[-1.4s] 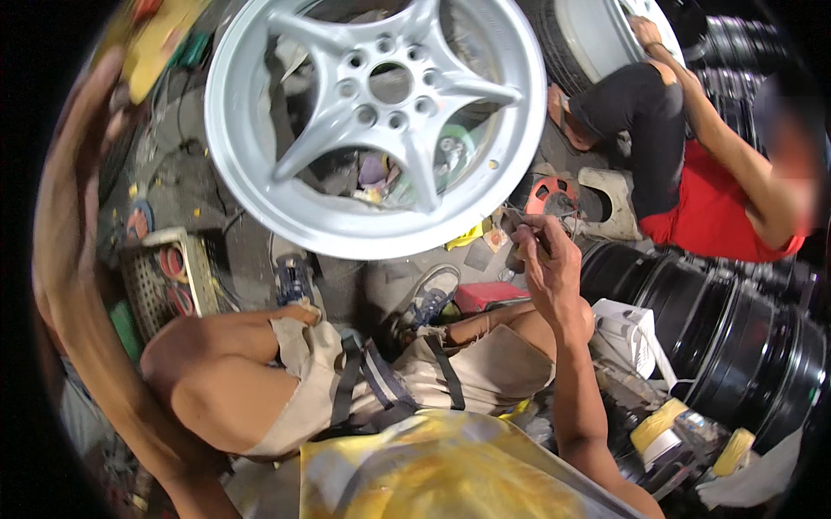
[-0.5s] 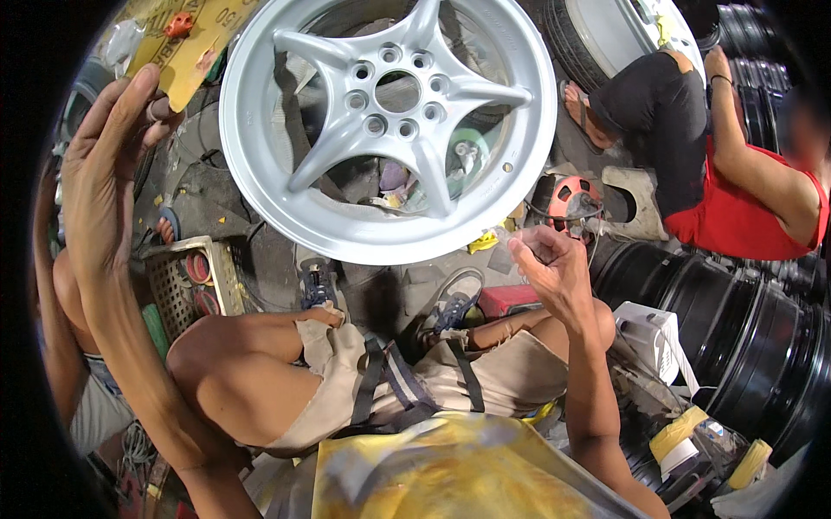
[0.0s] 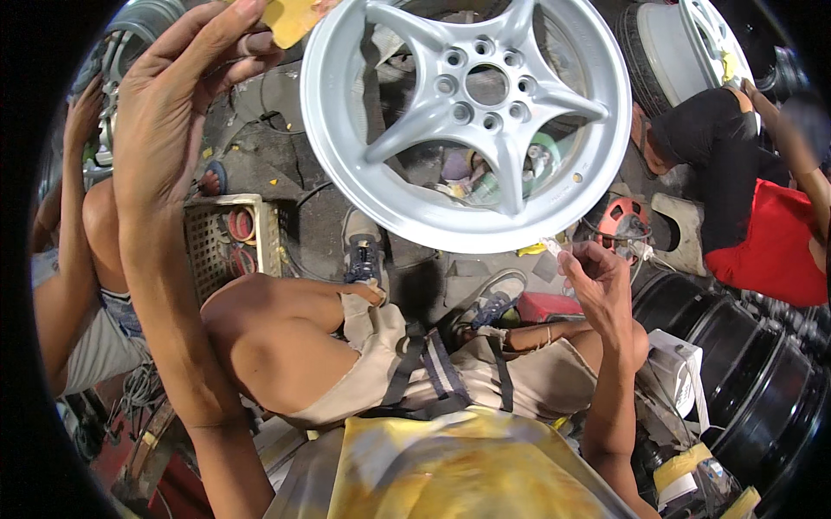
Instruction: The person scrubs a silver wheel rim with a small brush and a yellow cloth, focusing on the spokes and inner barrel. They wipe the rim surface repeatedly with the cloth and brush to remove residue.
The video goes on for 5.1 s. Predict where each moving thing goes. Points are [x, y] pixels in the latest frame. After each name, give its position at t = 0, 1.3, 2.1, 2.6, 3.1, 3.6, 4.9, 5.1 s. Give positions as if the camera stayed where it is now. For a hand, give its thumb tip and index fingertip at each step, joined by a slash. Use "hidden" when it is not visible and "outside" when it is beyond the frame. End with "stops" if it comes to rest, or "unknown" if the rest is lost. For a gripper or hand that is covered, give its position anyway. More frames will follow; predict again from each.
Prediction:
yellow sandpaper sheet with putty blobs: [293, 16] outside [267, 10] stops
small putty knife with yellow handle: [558, 252] [534, 210] [491, 100] [490, 103] [499, 96] stops
left hand: [223, 25]/[250, 8] [208, 31]/[226, 22] [182, 54]/[198, 42] [182, 49]/[199, 38] [189, 49]/[210, 34] [182, 55]/[199, 41] [187, 54]/[201, 40] [193, 36]/[213, 30]
right hand: [565, 255]/[564, 261] [542, 215]/[543, 205] [503, 113]/[494, 90] [506, 119]/[499, 96] [507, 98]/[502, 95] [506, 97]/[499, 97] [508, 94]/[506, 89] [509, 95]/[506, 91]

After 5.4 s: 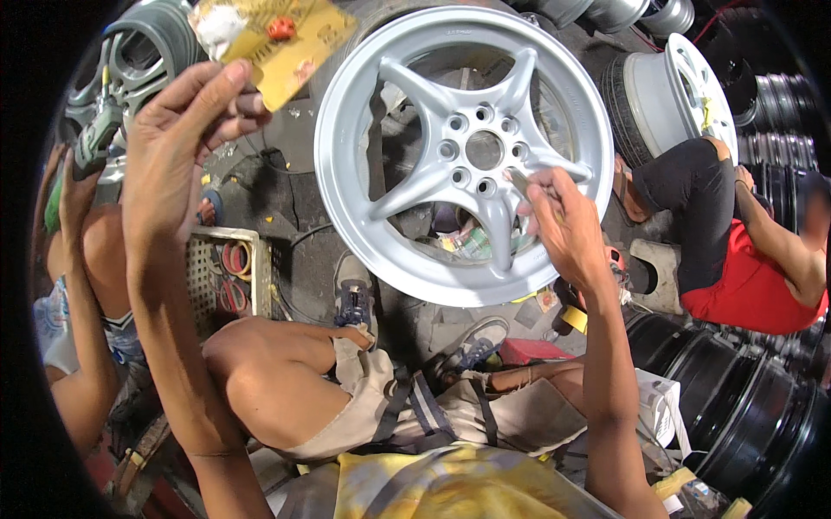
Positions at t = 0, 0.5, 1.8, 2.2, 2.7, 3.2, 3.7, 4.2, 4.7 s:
yellow sandpaper sheet with putty blobs: [275, 36] [331, 19] [575, 410] [575, 410] [575, 410] [575, 410] [575, 410] hidden hidden
small putty knife with yellow handle: [527, 184] [593, 253] [558, 407] [587, 400] [565, 297] [587, 317] [590, 365] [576, 414] [536, 385]
yellow cloth: hidden [523, 281] [523, 281] [509, 266] [511, 291] [506, 320] [361, 337] [455, 343] [444, 367]
left hand: [229, 75]/[245, 74] [294, 64]/[314, 65] [507, 304]/[499, 296] [506, 288]/[501, 271] [497, 296]/[485, 289] [547, 316]/[524, 304] [338, 316]/[335, 294] [429, 356]/[408, 349] [457, 371]/[450, 357]
right hand: [533, 193]/[530, 196] [565, 245]/[567, 244] [547, 402]/[542, 403] [583, 400]/[579, 398] [567, 291]/[562, 292] [587, 323]/[582, 321] [589, 376]/[581, 369] [585, 428]/[570, 419] [540, 402]/[519, 401]

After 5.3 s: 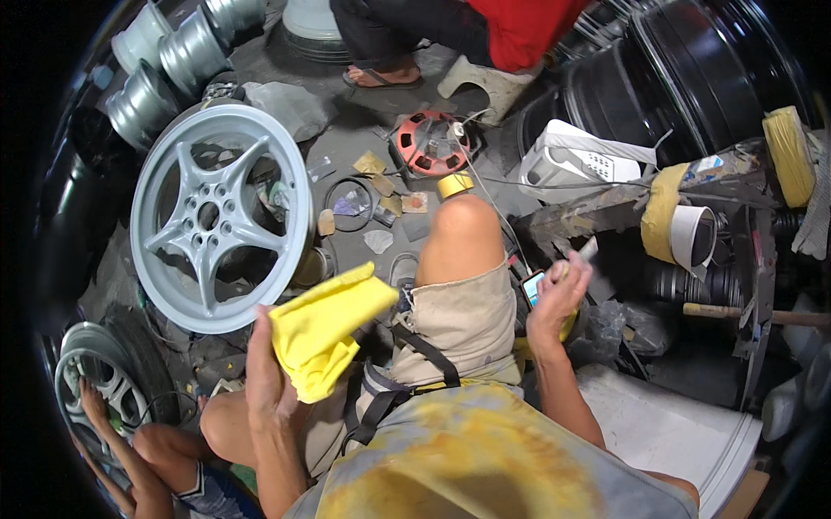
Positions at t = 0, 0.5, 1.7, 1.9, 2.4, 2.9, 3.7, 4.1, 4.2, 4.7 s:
small putty knife with yellow handle: [583, 253] [595, 243] [279, 214] [279, 223] [280, 221] [280, 210] [278, 214] [281, 216] [276, 215] [320, 241]
yellow cloth: [325, 327] [352, 365] [328, 322] [326, 325] [325, 331] [327, 327] [325, 326] [324, 327] [324, 327] [307, 335]
left hand: [267, 308]/[296, 304] [326, 340]/[339, 351] [332, 341]/[342, 360] [330, 339]/[339, 360] [330, 341]/[337, 360] [327, 338]/[337, 359] [332, 341]/[341, 358] [329, 340]/[338, 357] [326, 337]/[336, 357] [288, 326]/[310, 337]
right hand: [579, 261]/[568, 253] [594, 251]/[594, 251] [285, 216]/[275, 211] [291, 219]/[271, 215] [291, 216]/[275, 213] [282, 207]/[287, 205] [276, 211]/[286, 206] [280, 210]/[287, 205] [277, 209]/[284, 204] [314, 248]/[320, 243]

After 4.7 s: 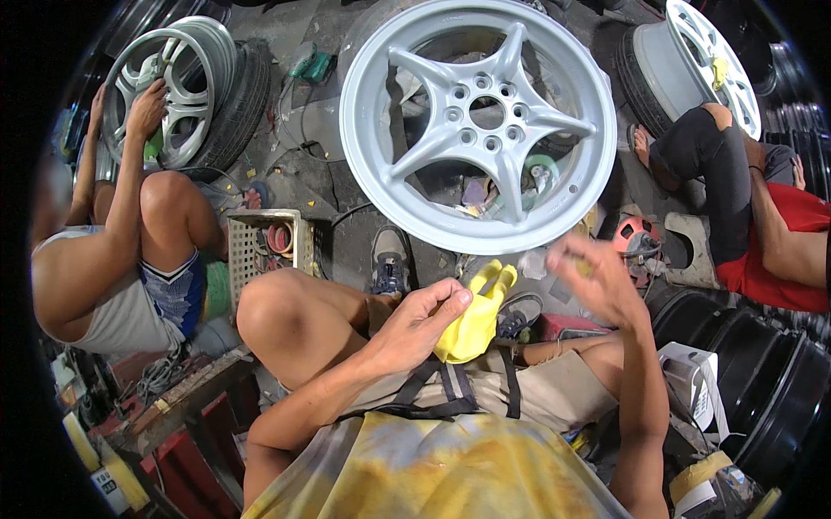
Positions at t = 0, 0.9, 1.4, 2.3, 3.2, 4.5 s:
small putty knife with yellow handle: [561, 263] [534, 304] [515, 330] [530, 65] [516, 61] hidden
yellow cloth: [473, 315] [488, 336] [467, 327] [417, 303] [418, 300] [395, 322]
left hand: [469, 295]/[469, 316] [497, 371]/[475, 369] [485, 349]/[472, 349] [439, 343]/[422, 346] [433, 329]/[418, 332] [392, 335]/[379, 330]
right hand: [554, 265]/[554, 261] [514, 370]/[521, 353] [503, 347]/[506, 330] [508, 79]/[523, 75] [514, 74]/[522, 80] [615, 222]/[612, 233]

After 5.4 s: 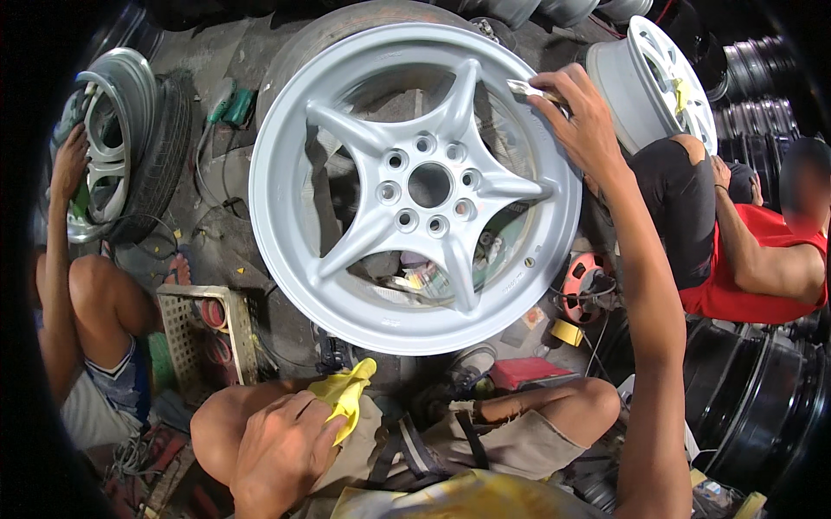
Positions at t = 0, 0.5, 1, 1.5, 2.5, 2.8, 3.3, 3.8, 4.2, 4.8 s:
small putty knife with yellow handle: [532, 91] [514, 80] [509, 74] [501, 74] [432, 49] [424, 46] [429, 47] [422, 40] [606, 234] [522, 330]
yellow cloth: [341, 394] [341, 384] [342, 385] [342, 389] [348, 390] [341, 388] [344, 388] [343, 390] [349, 402] [452, 402]
left hand: [331, 431]/[327, 418] [345, 431]/[342, 412] [358, 416]/[348, 407] [352, 422]/[342, 413] [355, 423]/[340, 419] [350, 421]/[336, 418] [352, 421]/[335, 417] [339, 423]/[325, 419] [329, 424]/[320, 418] [425, 431]/[426, 426]
right hand: [538, 100]/[541, 84] [522, 89]/[523, 74] [517, 85]/[516, 70] [517, 88]/[517, 72] [449, 56]/[443, 38] [452, 55]/[448, 39] [454, 54]/[450, 39] [448, 53]/[444, 34] [601, 226]/[593, 226] [490, 324]/[494, 320]

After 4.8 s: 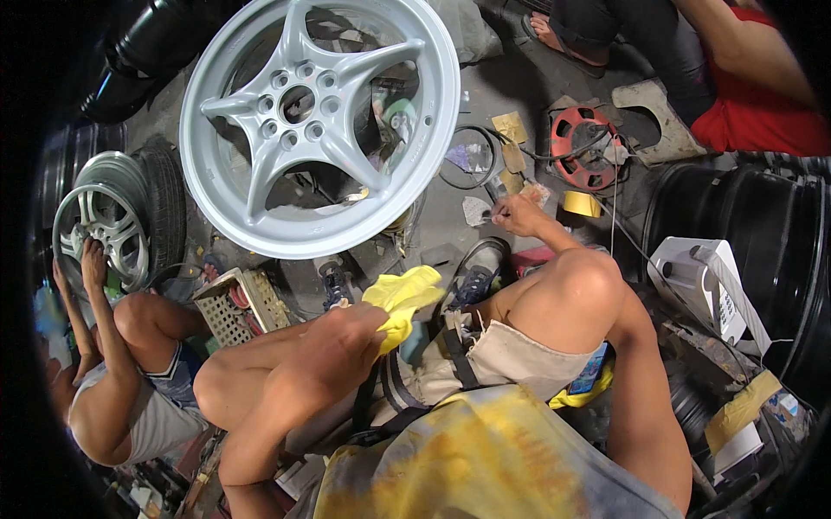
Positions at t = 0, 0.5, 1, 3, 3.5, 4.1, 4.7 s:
small putty knife with yellow handle: [497, 208] [488, 212] [479, 216] [479, 216] [479, 216] [479, 216] hidden
yellow cloth: [400, 301] [419, 261] [393, 296] [423, 232] [408, 307] [345, 224] [324, 330]
small tan sandpaper piece: hidden hidden hidden [477, 124] [541, 101] [445, 149] hidden
left hand: [377, 339]/[374, 333] [387, 322]/[392, 317] [389, 332]/[392, 328] [432, 287]/[431, 259] [402, 281]/[378, 266] [305, 259]/[296, 255] [412, 413]/[385, 384]
right hand: [493, 218]/[498, 213] [432, 170]/[439, 155] [473, 205]/[474, 187] [491, 130]/[491, 118] [550, 97]/[546, 95] [461, 156]/[443, 136] [340, 244]/[311, 233]

